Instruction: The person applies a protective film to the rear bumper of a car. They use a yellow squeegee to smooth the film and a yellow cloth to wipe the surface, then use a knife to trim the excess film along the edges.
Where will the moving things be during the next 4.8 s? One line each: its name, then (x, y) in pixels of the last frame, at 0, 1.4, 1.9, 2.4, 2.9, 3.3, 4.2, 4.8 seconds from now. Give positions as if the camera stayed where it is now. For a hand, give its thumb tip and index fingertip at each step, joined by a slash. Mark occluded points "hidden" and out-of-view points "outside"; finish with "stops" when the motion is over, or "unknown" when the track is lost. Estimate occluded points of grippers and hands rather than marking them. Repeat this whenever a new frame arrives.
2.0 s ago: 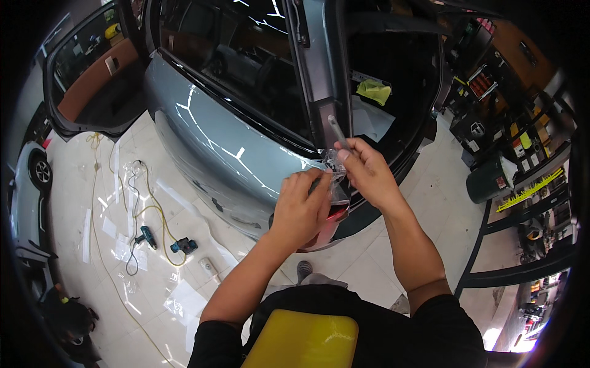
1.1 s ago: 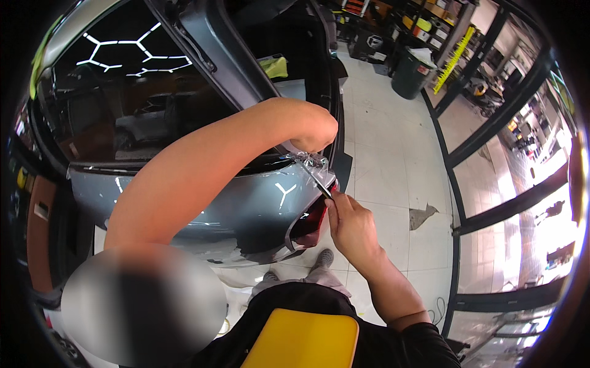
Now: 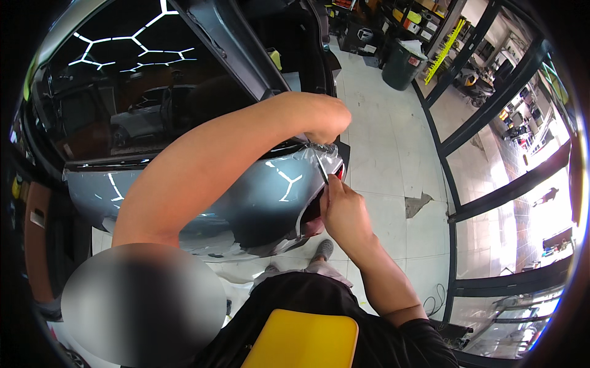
utility knife: (323, 171) (289, 130) (282, 130) (294, 128) (300, 126) (307, 124) (303, 123) (314, 117)
clear film scrap: (322, 151) hidden hidden (275, 178) (226, 242) hidden hidden hidden
left hand: (319, 137)/(318, 136) (301, 159)/(293, 155) (287, 162)/(284, 163) (272, 185)/(270, 190) (221, 251)/(220, 253) (223, 286)/(222, 287) (276, 180)/(274, 162) (250, 183)/(247, 171)
right hand: (327, 193)/(331, 179) (291, 142)/(295, 145) (287, 141)/(289, 142) (296, 139)/(296, 142) (297, 140)/(300, 142) (302, 141)/(307, 141) (300, 140)/(306, 145) (313, 139)/(306, 133)

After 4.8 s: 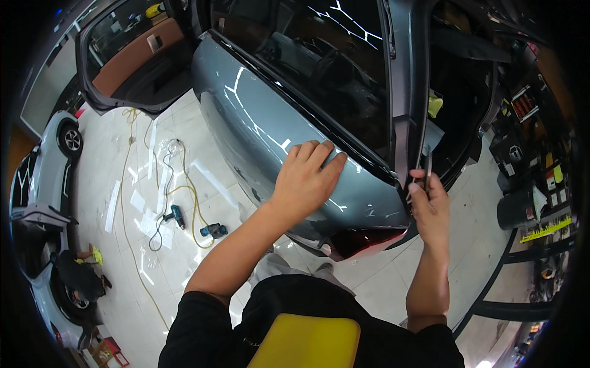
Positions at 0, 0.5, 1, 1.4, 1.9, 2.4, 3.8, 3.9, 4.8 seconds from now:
utility knife: (429, 171) (441, 216) (428, 219) (413, 214) (380, 206) (381, 206) (357, 178) (357, 177) (385, 188)
left hand: (337, 168)/(344, 157) (320, 141)/(327, 131) (325, 141)/(334, 133) (330, 148)/(342, 141) (333, 148)/(349, 144) (333, 156)/(350, 150) (339, 148)/(350, 146) (339, 149)/(350, 146) (338, 145)/(345, 143)
right hand: (413, 187)/(412, 177) (419, 222)/(427, 208) (410, 230)/(420, 213) (400, 226)/(408, 208) (378, 223)/(387, 204) (374, 220)/(386, 205) (351, 207)/(363, 188) (351, 206)/(363, 187) (382, 211)/(392, 194)

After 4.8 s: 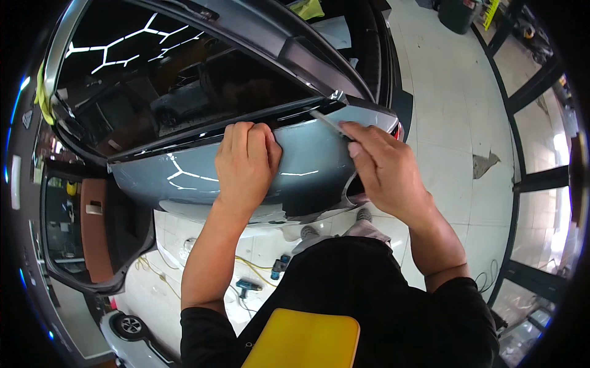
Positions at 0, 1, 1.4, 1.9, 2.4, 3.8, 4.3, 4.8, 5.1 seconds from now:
utility knife: (337, 129) (405, 83) (371, 134) (217, 229) (281, 253) (316, 261) (359, 119) (329, 115) (331, 120)
yellow squeegee: (303, 340) (303, 340) (303, 340) (282, 331) (322, 99) (346, 275) (319, 226) (330, 218) (333, 218)
left hand: (266, 139)/(267, 134) (285, 152)/(281, 134) (305, 196)/(299, 172) (208, 227)/(219, 220) (274, 254)/(283, 246) (313, 261)/(319, 252) (354, 172)/(329, 162) (355, 149)/(321, 137) (358, 152)/(326, 139)
right hand: (357, 149)/(349, 126) (405, 106)/(400, 89) (375, 156)/(360, 147) (299, 331)/(246, 309) (336, 107)/(331, 88) (353, 277)/(335, 262) (372, 137)/(370, 126) (356, 122)/(330, 114) (360, 125)/(333, 120)

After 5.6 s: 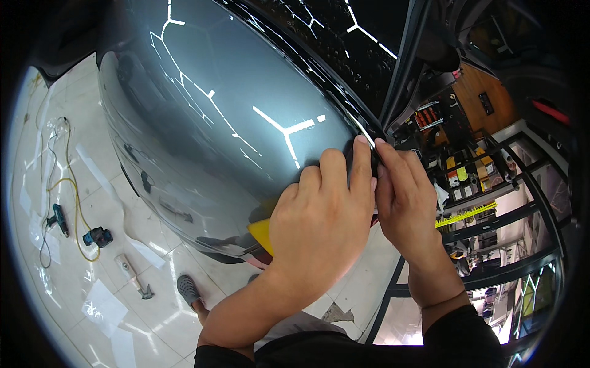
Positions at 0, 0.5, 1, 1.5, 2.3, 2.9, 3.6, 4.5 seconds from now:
utility knife: (369, 141) (376, 134) (376, 141) (389, 153) (397, 164) (400, 168) (403, 169) (394, 175)
yellow squeegee: (262, 235) (257, 229) (254, 230) (252, 228) (248, 227) (247, 226) (249, 223) (268, 215)
left hand: (363, 186)/(357, 144) (359, 190)/(355, 156) (355, 190)/(351, 159) (353, 188)/(353, 156) (343, 189)/(352, 157) (341, 187)/(353, 155) (344, 184)/(359, 151) (365, 190)/(380, 147)
right hand: (380, 173)/(378, 141) (397, 169)/(389, 135) (394, 173)/(386, 141) (403, 181)/(396, 152) (406, 186)/(401, 168) (410, 190)/(405, 171) (413, 190)/(408, 170) (406, 197)/(405, 174)

